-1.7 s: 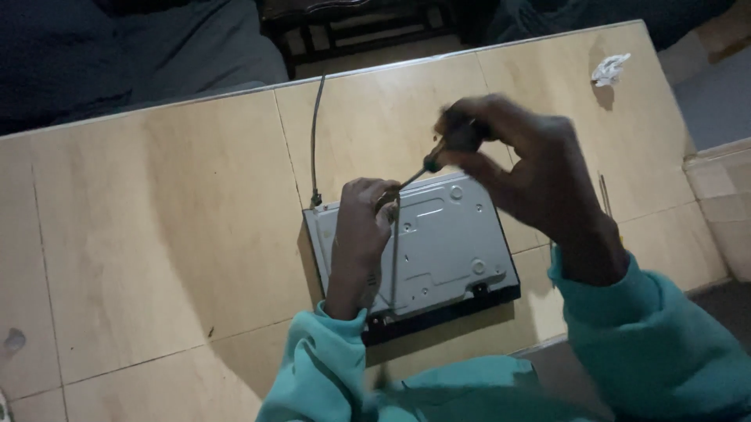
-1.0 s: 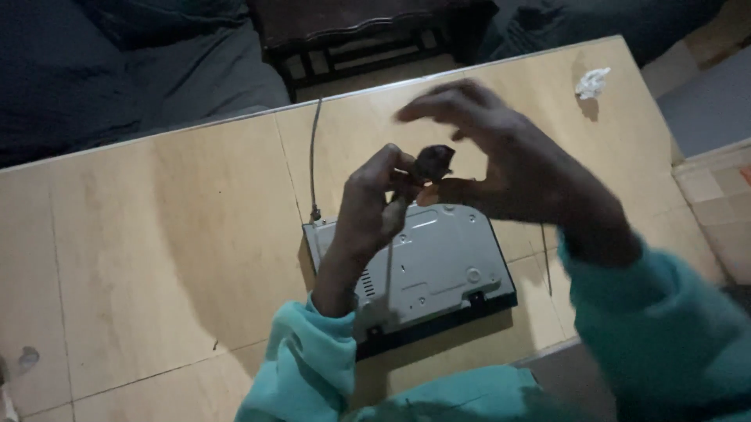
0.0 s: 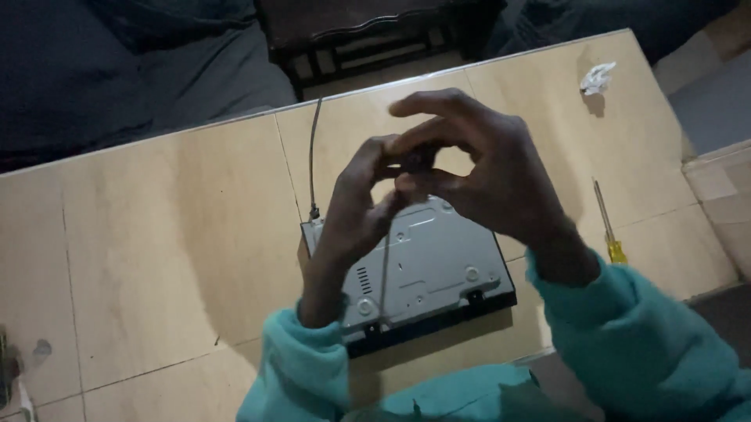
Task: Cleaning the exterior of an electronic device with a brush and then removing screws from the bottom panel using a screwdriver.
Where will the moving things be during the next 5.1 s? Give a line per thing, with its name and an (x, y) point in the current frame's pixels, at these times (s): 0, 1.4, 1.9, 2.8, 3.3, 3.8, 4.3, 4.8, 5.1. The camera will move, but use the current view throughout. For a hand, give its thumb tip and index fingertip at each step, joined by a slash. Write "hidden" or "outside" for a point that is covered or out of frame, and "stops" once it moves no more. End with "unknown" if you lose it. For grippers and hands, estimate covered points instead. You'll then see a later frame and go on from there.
black-handled screwdriver: (415, 162) (422, 155) (414, 155) (419, 159) (421, 152) (416, 162) (462, 153) (661, 179) (672, 211)
left hand: (423, 182)/(414, 149) (427, 183)/(412, 148) (419, 189)/(414, 155) (419, 187)/(414, 150) (409, 181)/(418, 157) (395, 196)/(399, 176) (389, 208)/(398, 202) (393, 204)/(382, 199) (380, 217)/(395, 201)
right hand: (395, 176)/(394, 116) (403, 177)/(409, 121) (401, 176)/(408, 125) (406, 174)/(421, 100) (403, 172)/(413, 113) (414, 178)/(407, 124) (479, 161)/(477, 110) (707, 189)/outside (721, 219)/outside

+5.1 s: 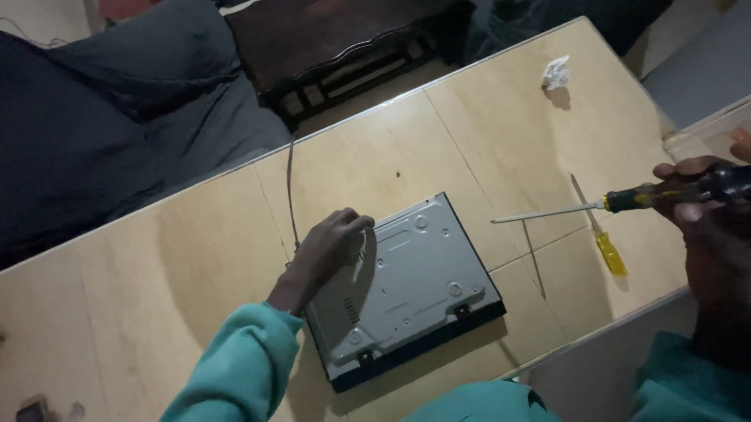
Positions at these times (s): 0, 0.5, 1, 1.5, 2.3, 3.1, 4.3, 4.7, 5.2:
black-handled screwdriver: (628, 200) (624, 202) (638, 209) (578, 218) (267, 257) (247, 258) (236, 252) (235, 250) (229, 244)
left hand: (360, 244)/(370, 227) (367, 243)/(367, 231) (386, 183)/(386, 177) (283, 270)/(280, 259) (294, 279)/(288, 259) (294, 278)/(292, 257) (274, 257)/(243, 247) (271, 267)/(253, 256) (254, 258)/(247, 233)
right hand: (677, 202)/(723, 144) (676, 203)/(714, 148) (688, 213)/(723, 167) (638, 212)/(653, 174) (271, 254)/(270, 219) (247, 270)/(235, 238) (221, 278)/(215, 248) (245, 258)/(181, 237) (221, 265)/(176, 242)

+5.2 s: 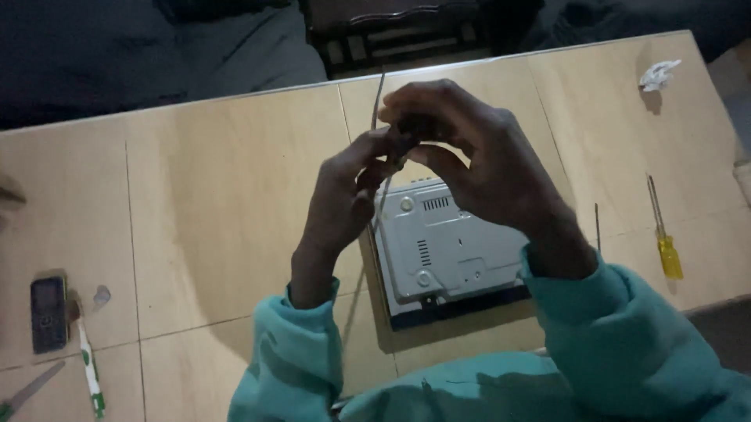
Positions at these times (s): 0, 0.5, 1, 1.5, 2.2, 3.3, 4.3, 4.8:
black-handled screwdriver: (405, 138) (417, 138) (411, 141) (419, 143) (421, 155) (422, 161) (419, 193) (430, 199)
left hand: (397, 168)/(407, 137) (422, 177)/(408, 132) (417, 179)/(410, 140) (415, 180)/(414, 145) (420, 191)/(420, 162) (411, 187)/(419, 161) (406, 202)/(412, 174) (420, 205)/(421, 180)
right hand: (409, 154)/(392, 110) (417, 151)/(411, 112) (414, 158)/(412, 116) (411, 163)/(423, 107) (428, 178)/(421, 109) (417, 175)/(413, 126) (418, 213)/(409, 177) (434, 222)/(429, 183)

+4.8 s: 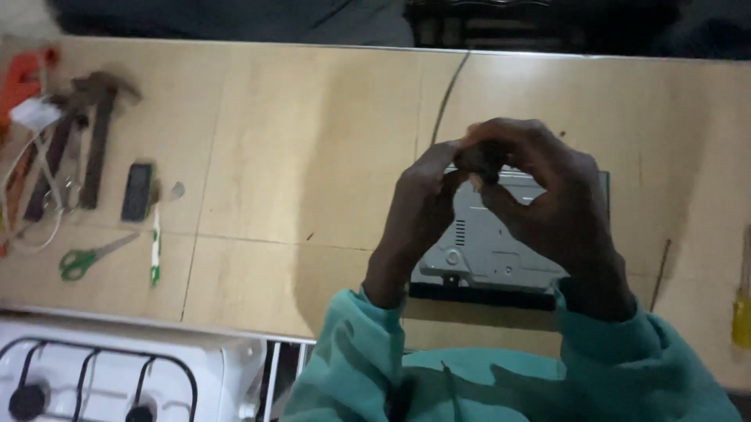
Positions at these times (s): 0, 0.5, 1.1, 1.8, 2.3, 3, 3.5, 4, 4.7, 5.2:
black-handled screwdriver: (475, 161) (532, 112) (560, 87) (553, 93) (578, 73) (591, 62) outside outside (666, 217) (640, 226)
left hand: (465, 170)/(472, 145) (483, 143)/(480, 125) (460, 161)/(456, 161) (461, 159)/(451, 171) (450, 162)/(451, 156) (444, 163)/(442, 160) (434, 164)/(438, 164) (438, 174)/(431, 165) (435, 178)/(428, 161) (433, 174)/(422, 161)
right hand: (472, 178)/(476, 135) (498, 132)/(508, 88) (501, 136)/(491, 93) (487, 146)/(478, 98) (489, 120)/(509, 59) (511, 116)/(508, 77) (712, 57)/(708, 22) outside (617, 207)/(633, 189) (616, 213)/(648, 185)

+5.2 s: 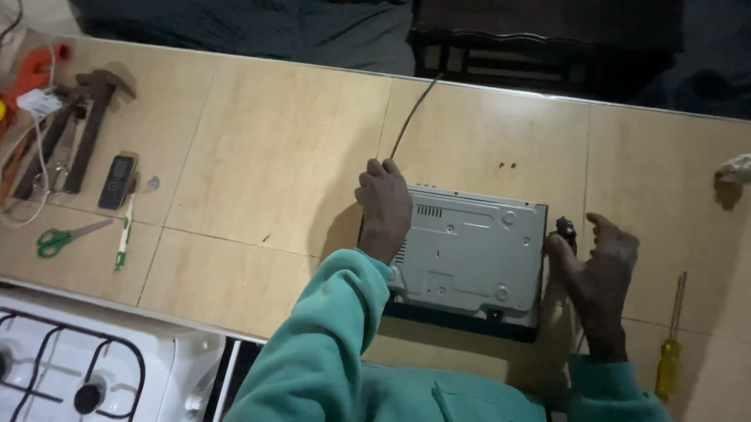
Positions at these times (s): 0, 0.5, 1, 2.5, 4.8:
left hand: (396, 189)/(385, 176) (390, 182)/(388, 172) (371, 203)/(362, 190) (363, 217)/(354, 200) (370, 217)/(358, 207)
right hand: (552, 241)/(586, 218) (529, 241)/(538, 230) (499, 250)/(513, 238) (504, 250)/(517, 240) unknown

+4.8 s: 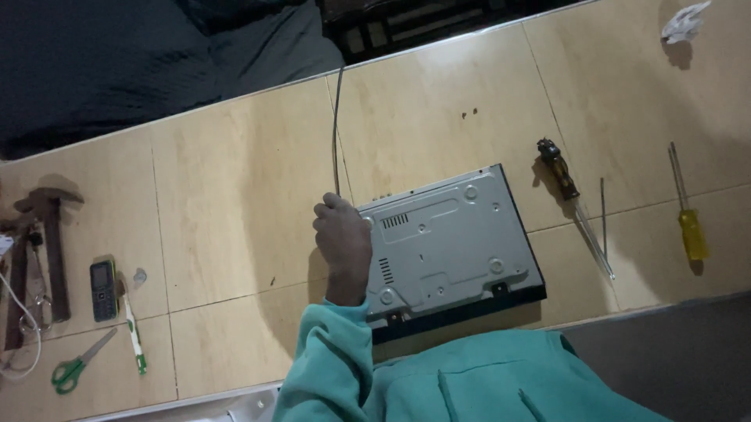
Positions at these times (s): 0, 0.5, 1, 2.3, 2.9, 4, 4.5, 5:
left hand: (354, 215)/(338, 210) (348, 211)/(336, 209) (349, 216)/(337, 205) (295, 233)/(288, 235) (303, 229)/(298, 229) stops

